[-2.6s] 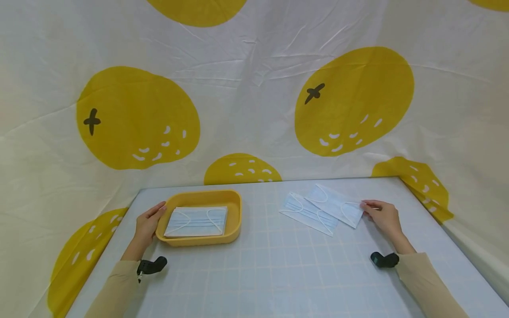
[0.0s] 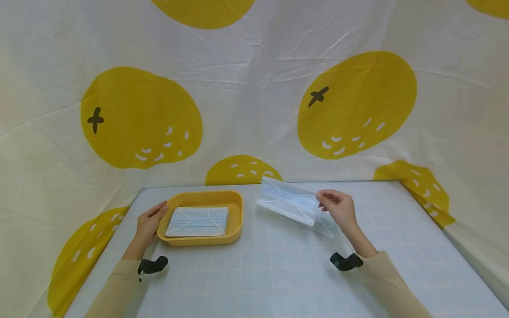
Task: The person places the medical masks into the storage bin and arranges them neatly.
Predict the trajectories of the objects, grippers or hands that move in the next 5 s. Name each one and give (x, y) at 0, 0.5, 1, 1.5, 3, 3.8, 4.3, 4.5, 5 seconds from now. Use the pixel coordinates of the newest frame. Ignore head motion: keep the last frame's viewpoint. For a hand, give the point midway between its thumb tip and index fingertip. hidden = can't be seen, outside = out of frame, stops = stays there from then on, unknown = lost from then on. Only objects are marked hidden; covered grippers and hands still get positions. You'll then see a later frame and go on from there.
light blue medical mask: (289, 202) (266, 204) (248, 207) (231, 211) (197, 219) stops
right hand: (318, 196) (296, 197) (277, 199) (258, 200) (220, 207) stops

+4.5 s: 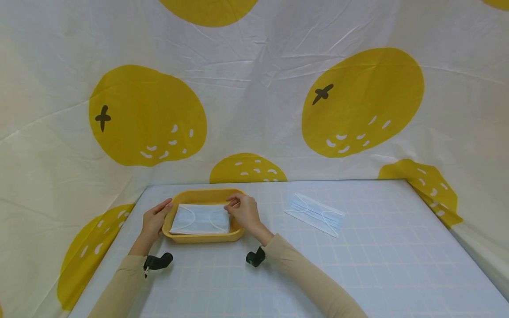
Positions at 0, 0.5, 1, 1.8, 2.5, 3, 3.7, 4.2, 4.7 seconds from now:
right hand: (223, 206) (225, 206) (231, 207) (259, 204) (284, 206) (302, 211) (329, 208) (348, 212) (354, 217)

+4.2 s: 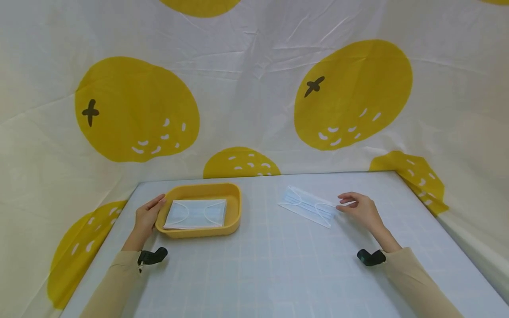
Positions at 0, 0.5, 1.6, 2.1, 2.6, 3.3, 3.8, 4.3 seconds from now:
light blue medical mask: (308, 206) (308, 206) (308, 206) (308, 207) (308, 206) (307, 205) (304, 203) (299, 200)
right hand: (340, 203) (346, 209) (335, 209) (337, 209) (336, 205) (334, 201) (333, 195) (329, 191)

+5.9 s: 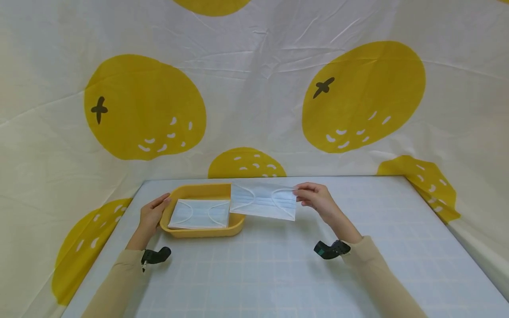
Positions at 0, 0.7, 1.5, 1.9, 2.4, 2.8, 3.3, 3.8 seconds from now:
light blue medical mask: (263, 201) (239, 206) (212, 209) (203, 211) (199, 212) (199, 211) (198, 213) hidden
right hand: (294, 191) (269, 194) (242, 197) (232, 198) (227, 200) (224, 200) (221, 204) unknown

